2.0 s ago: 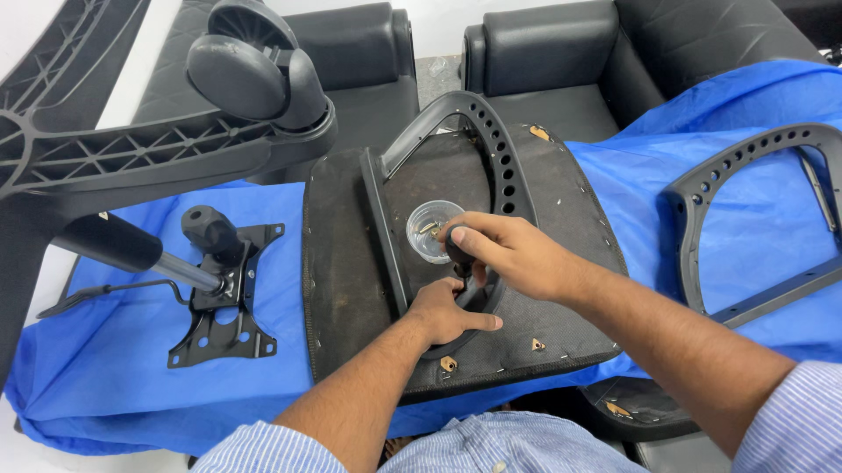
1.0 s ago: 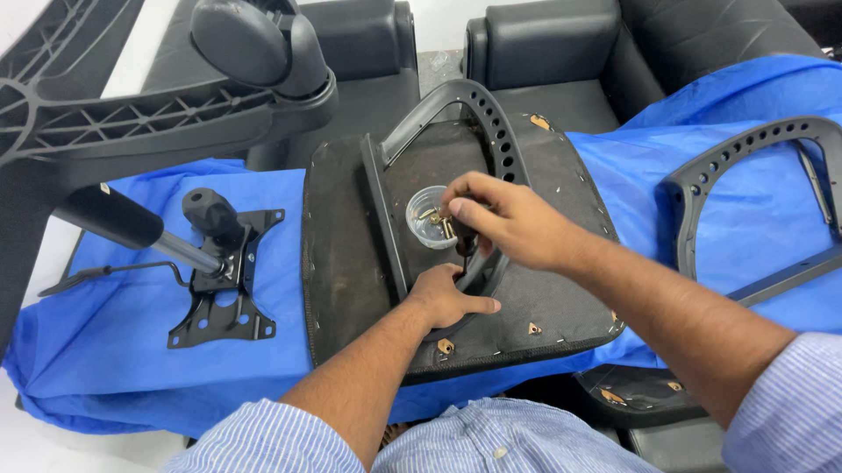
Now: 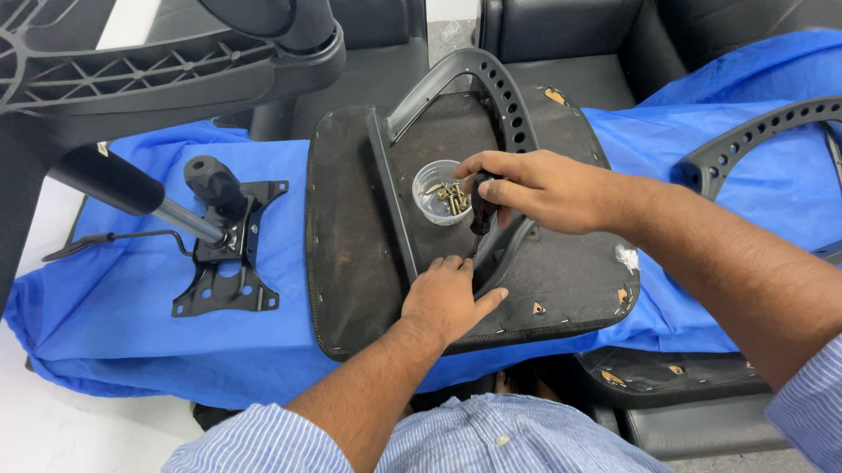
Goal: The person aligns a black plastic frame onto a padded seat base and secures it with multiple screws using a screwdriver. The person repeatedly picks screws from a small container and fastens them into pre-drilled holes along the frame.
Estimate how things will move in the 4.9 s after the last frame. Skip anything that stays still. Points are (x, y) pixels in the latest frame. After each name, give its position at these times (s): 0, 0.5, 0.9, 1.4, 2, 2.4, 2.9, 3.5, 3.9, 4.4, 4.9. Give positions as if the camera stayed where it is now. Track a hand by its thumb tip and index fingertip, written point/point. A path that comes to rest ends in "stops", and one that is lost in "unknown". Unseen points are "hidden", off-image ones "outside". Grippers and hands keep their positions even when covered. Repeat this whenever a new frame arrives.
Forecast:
black plastic armrest frame with holes: (520, 141) (521, 141) (521, 142) (523, 142) (521, 141) (523, 155) (522, 157) stops
left hand: (504, 295)/(464, 265) (503, 297)/(464, 269) (505, 298)/(464, 269) (486, 301)/(466, 264) stops
right hand: (478, 190)/(454, 175) (471, 192)/(466, 171) (479, 188)/(463, 191) (507, 174)/(478, 186) (497, 172)/(474, 184) (477, 188)/(457, 192) (491, 188)/(461, 196) (500, 187)/(468, 201) (485, 184)/(470, 198) (492, 189)/(473, 199) (497, 186)/(472, 203)

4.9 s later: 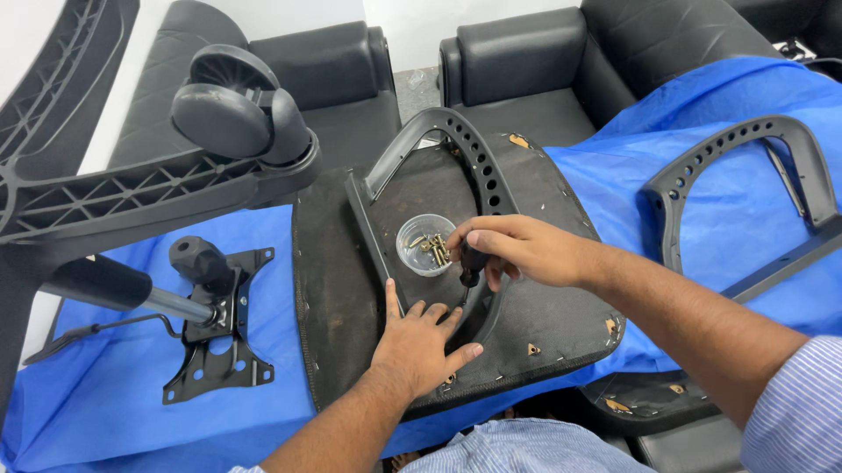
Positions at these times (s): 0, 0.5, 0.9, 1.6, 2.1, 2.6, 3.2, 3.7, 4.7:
right hand: (473, 238)/(452, 254) (464, 242)/(448, 265) (472, 237)/(457, 246) (468, 270)/(458, 244) (474, 284)/(448, 259) (463, 284)/(463, 251) (478, 283)/(472, 249) (488, 282)/(466, 264) (479, 282)/(472, 250)

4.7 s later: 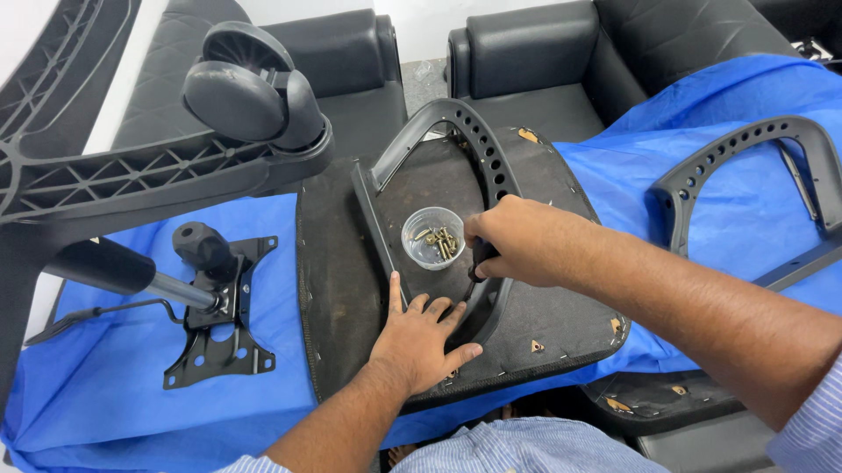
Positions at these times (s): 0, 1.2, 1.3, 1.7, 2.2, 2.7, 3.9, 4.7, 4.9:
black plastic armrest frame with holes: (503, 191) (499, 184) (499, 171) (498, 211) (496, 217) (497, 219) (502, 210) (515, 218) (516, 215)
black-handled screwdriver: (479, 265) (473, 259) (479, 242) (518, 240) (528, 246) (526, 248) (554, 216) (546, 272) (537, 280)
left hand: (478, 348)/(458, 304) (478, 340)/(458, 299) (475, 321)/(457, 298) (470, 292)/(457, 295) (461, 298)/(452, 308) (463, 295)/(457, 309) (478, 290)/(474, 296) (458, 320)/(443, 312) (466, 326)/(439, 311)
right hand: (482, 277)/(476, 244) (473, 270)/(466, 239) (482, 253)/(479, 224) (521, 251)/(522, 222) (533, 255)/(532, 226) (537, 263)/(543, 242) (585, 158)/(581, 168) (529, 288)/(548, 276) (521, 295)/(535, 287)

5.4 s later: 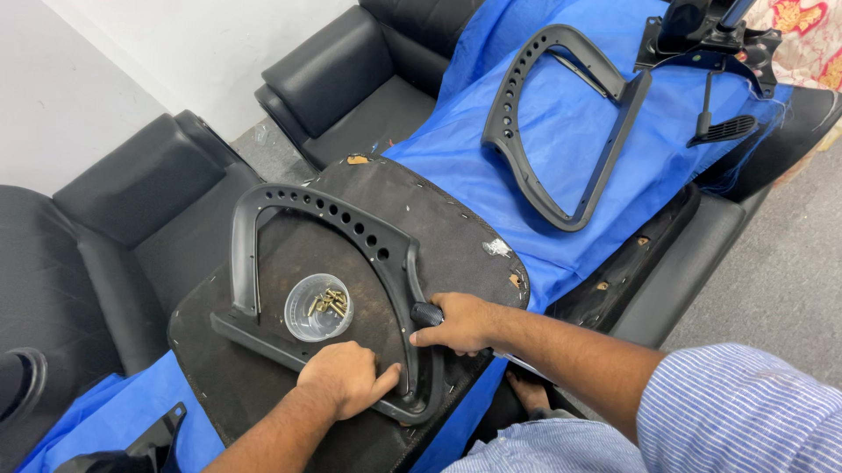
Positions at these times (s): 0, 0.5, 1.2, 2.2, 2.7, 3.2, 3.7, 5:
black plastic armrest frame with holes: (382, 251) (362, 262) (345, 278) (308, 289) (290, 301) (295, 292) stops
black-handled screwdriver: (429, 315) (431, 301) (429, 311) (405, 273) (427, 230) (420, 299) (426, 296) (478, 307)
left hand: (401, 367)/(367, 386) (416, 357)/(387, 389) (432, 373)/(401, 399) (370, 406)/(354, 383) (358, 409)/(334, 399) (290, 350)/(291, 345) (311, 342)/(307, 338) (426, 336)/(416, 329)
right hand: (415, 343)/(429, 318) (428, 333)/(426, 294) (438, 334)/(432, 308) (417, 292)/(400, 265) (384, 210)/(390, 204) (370, 293)/(375, 290) (373, 286)/(379, 282) (425, 308)/(437, 299)

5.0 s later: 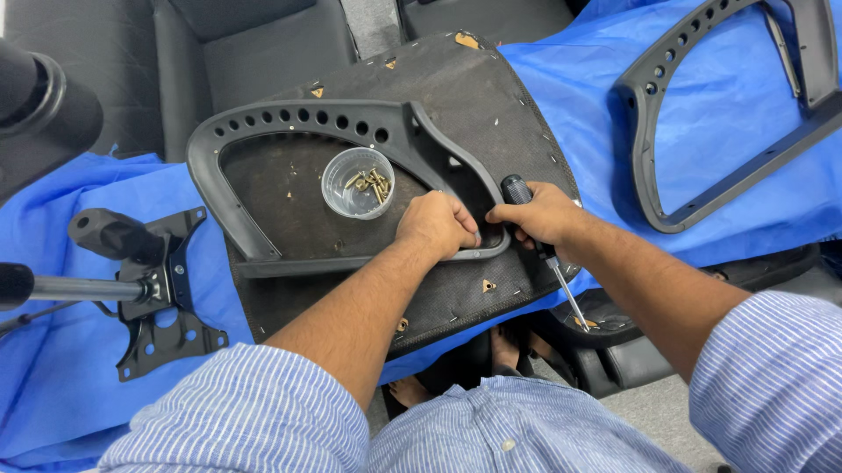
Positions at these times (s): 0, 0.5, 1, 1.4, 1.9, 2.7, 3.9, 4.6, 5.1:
black-handled screwdriver: (542, 244) (542, 243) (544, 246) (545, 173) (542, 175) (535, 187) (522, 216) (506, 220) (500, 226)
left hand: (476, 246)/(469, 235) (479, 248)/(457, 232) (479, 248)/(463, 239) (467, 233)/(463, 233) (489, 266)/(481, 229) (488, 270)/(477, 237) (479, 269)/(464, 250) (479, 277)/(463, 261) (479, 276)/(465, 257)
right hand: (490, 219)/(504, 217) (489, 217)/(503, 215) (489, 220)/(506, 218) (563, 113)/(562, 126) (552, 133)/(568, 128) (537, 157)/(555, 142) (529, 177)/(542, 173) (530, 199)/(524, 177) (519, 215)/(504, 189)

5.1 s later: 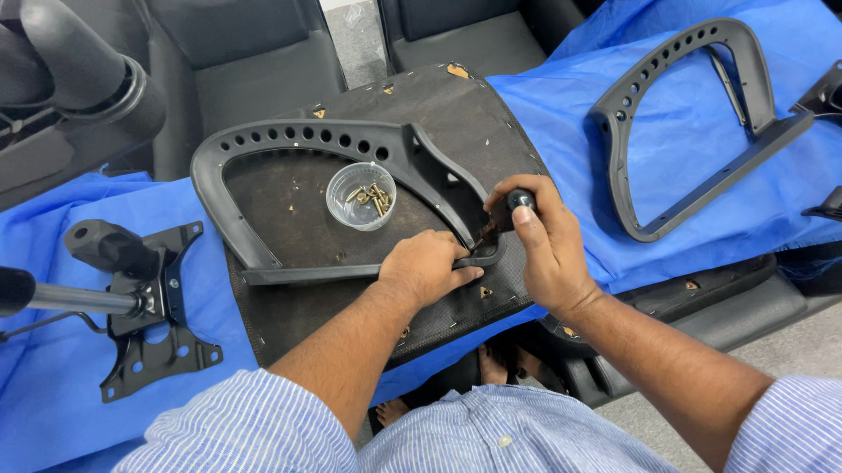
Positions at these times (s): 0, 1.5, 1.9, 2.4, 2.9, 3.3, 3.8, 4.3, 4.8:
black-handled screwdriver: (503, 221) (503, 216) (508, 220) (507, 217) (502, 213) (507, 207) (509, 207) (506, 208) (500, 202)
small brass screw: (471, 252) (472, 247) (470, 249) (473, 250) (469, 249) (480, 240) (484, 240) (481, 241) hidden
left hand: (479, 277)/(464, 262) (478, 273)/(465, 257) (479, 273)/(464, 260) (482, 273)/(466, 259) (486, 264)/(465, 252) (490, 247)/(482, 236) (489, 248)/(487, 239) (487, 252)/(481, 240) (502, 262)/(482, 241)
right hand: (520, 208)/(504, 188) (520, 203)/(510, 169) (521, 195)/(523, 185) (520, 197)/(520, 186) (524, 184)/(502, 187) (526, 178)/(498, 183) (524, 176)/(515, 182) (530, 183)/(505, 189) (504, 174)/(496, 176)

